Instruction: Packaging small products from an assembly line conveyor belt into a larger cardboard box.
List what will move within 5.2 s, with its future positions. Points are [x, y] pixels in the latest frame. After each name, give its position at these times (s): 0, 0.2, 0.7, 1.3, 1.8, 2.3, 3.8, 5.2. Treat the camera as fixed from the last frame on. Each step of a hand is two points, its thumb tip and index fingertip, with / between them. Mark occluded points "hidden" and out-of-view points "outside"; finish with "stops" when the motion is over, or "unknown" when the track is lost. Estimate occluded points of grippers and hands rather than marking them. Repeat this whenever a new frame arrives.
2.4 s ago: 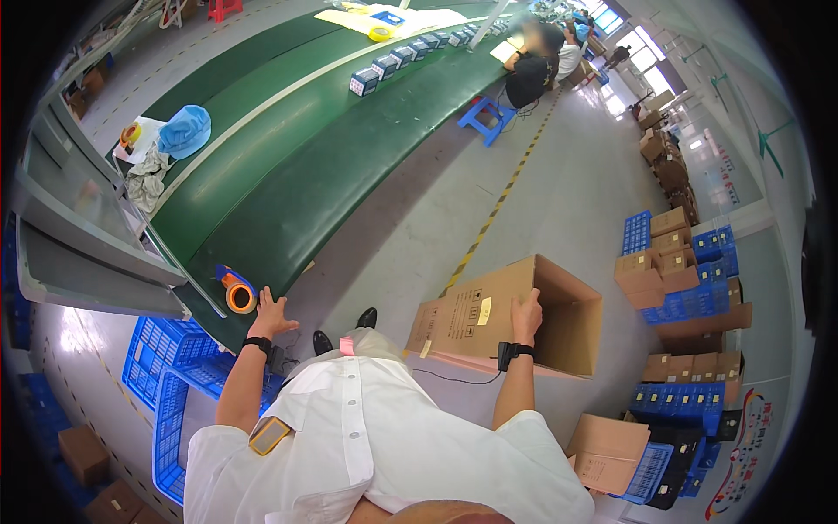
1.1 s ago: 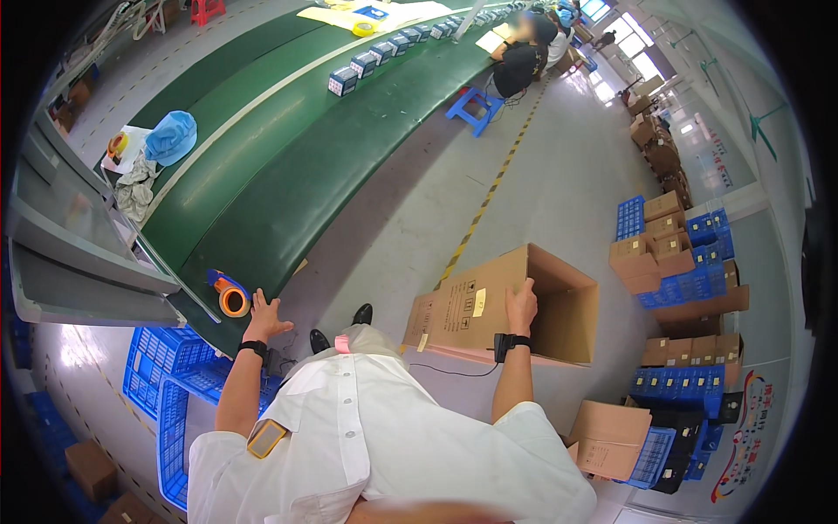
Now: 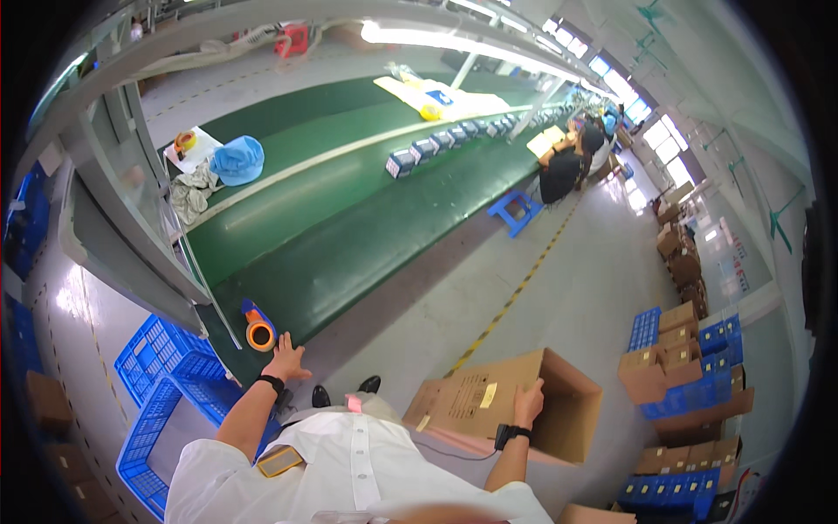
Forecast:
right hand: [520, 385]/[535, 383] [522, 385]/[534, 384] [522, 383]/[535, 382] [521, 383]/[534, 382] [521, 383]/[534, 382] [522, 391]/[535, 388] [534, 396]/[544, 388] [533, 396]/[544, 389]

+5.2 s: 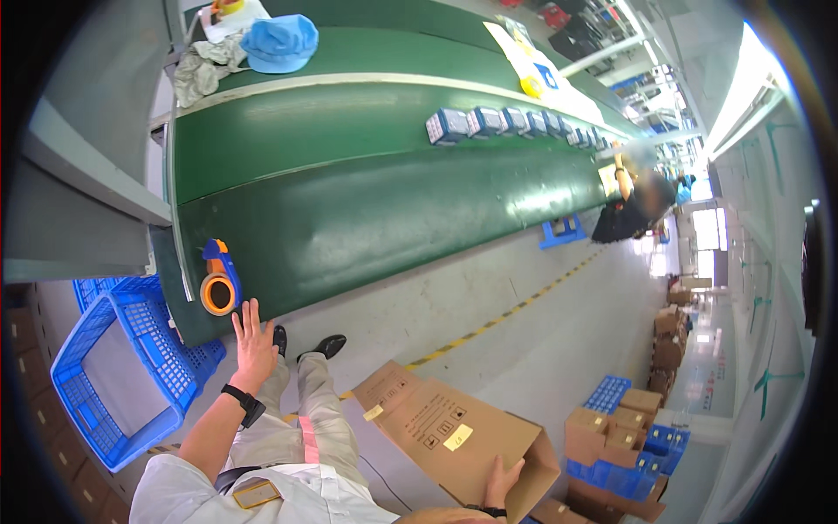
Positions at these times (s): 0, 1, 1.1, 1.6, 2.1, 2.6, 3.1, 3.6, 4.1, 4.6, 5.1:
left hand: [274, 348]/[268, 322] [281, 356]/[269, 321] [281, 355]/[269, 319] [276, 333]/[268, 303] outside/[465, 521] unknown
right hand: [500, 457]/[513, 453] [500, 454]/[512, 451] [500, 452]/[512, 450] [493, 437]/[507, 440] [491, 438]/[505, 442] [495, 439]/[509, 441] stops

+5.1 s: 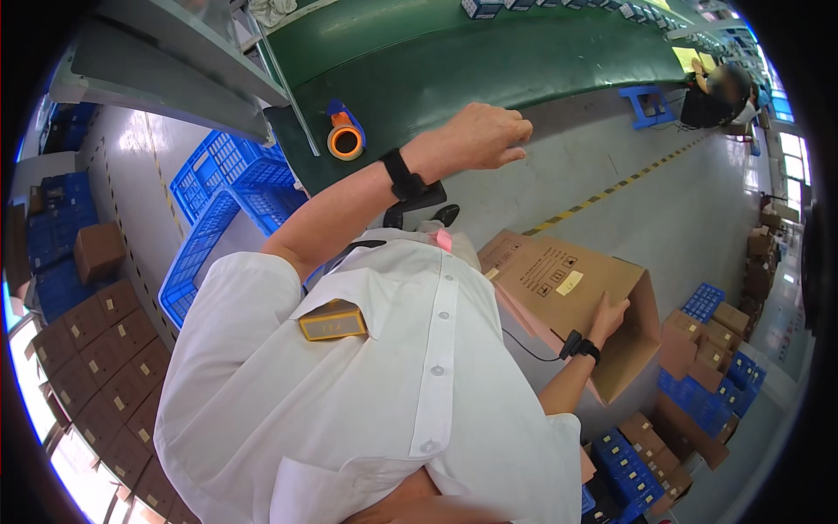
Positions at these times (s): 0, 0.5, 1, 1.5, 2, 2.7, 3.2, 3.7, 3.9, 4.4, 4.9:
left hand: [521, 156]/[516, 142] [513, 213]/[512, 207] [513, 242]/[513, 239] [527, 312]/[533, 305] [517, 338]/[524, 329] [519, 118]/[522, 126] [516, 101]/[514, 100] [503, 83]/[502, 82] [492, 76]/[493, 77] [495, 98]/[496, 99] [484, 127]/[483, 124]

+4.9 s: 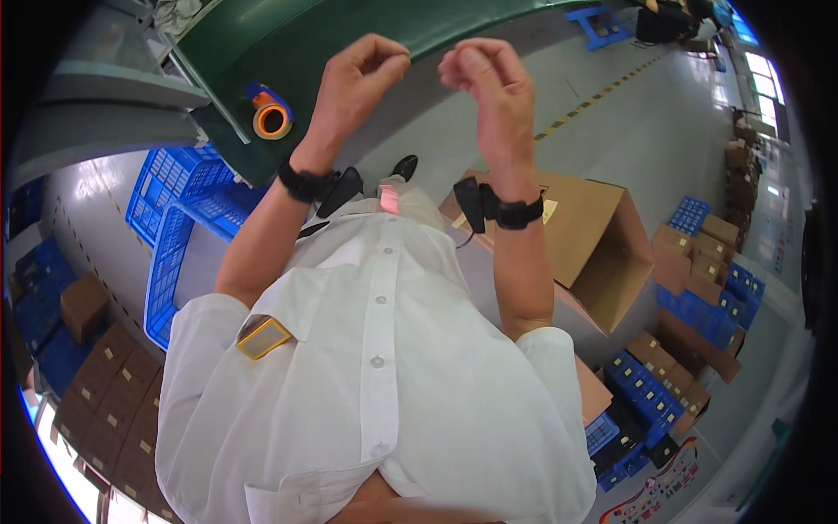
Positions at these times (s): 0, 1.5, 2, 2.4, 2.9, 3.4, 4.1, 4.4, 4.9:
bunch of three small blue product boxes: hidden outside outside outside outside outside outside outside [611, 179]
left hand: [403, 64]/[402, 62] [473, 201]/[480, 191] [429, 136]/[430, 121] [356, 85]/[354, 67] [312, 11]/outside [304, 14]/outside [320, 1]/outside [354, 32]/outside [550, 148]/[597, 149]
right hand: [452, 61]/[446, 54] [471, 77]/[465, 74] [472, 91]/[465, 90] [456, 74]/[451, 77] outside outside outside [397, 29]/outside [563, 204]/[606, 194]

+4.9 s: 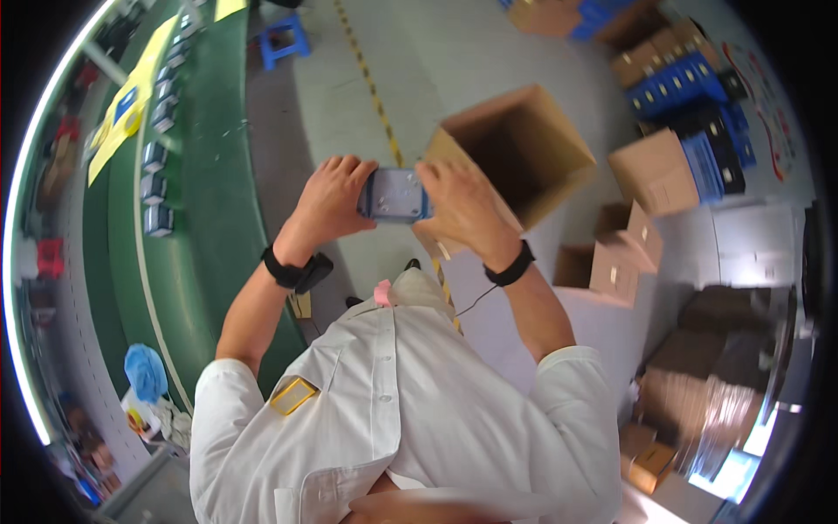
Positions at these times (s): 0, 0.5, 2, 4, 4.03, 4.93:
bunch of three small blue product boxes: [395, 195] [539, 145] [484, 180] stops
left hand: [365, 220]/[374, 167] [499, 152]/[526, 116] [472, 177]/[480, 172] [464, 183]/[467, 181] [464, 184]/[467, 183] [475, 193]/[470, 196]
right hand: [424, 222]/[423, 171] [546, 173]/[560, 136] [490, 199]/[497, 190] [480, 204]/[484, 196] [481, 205]/[485, 197] [474, 206]/[473, 209]

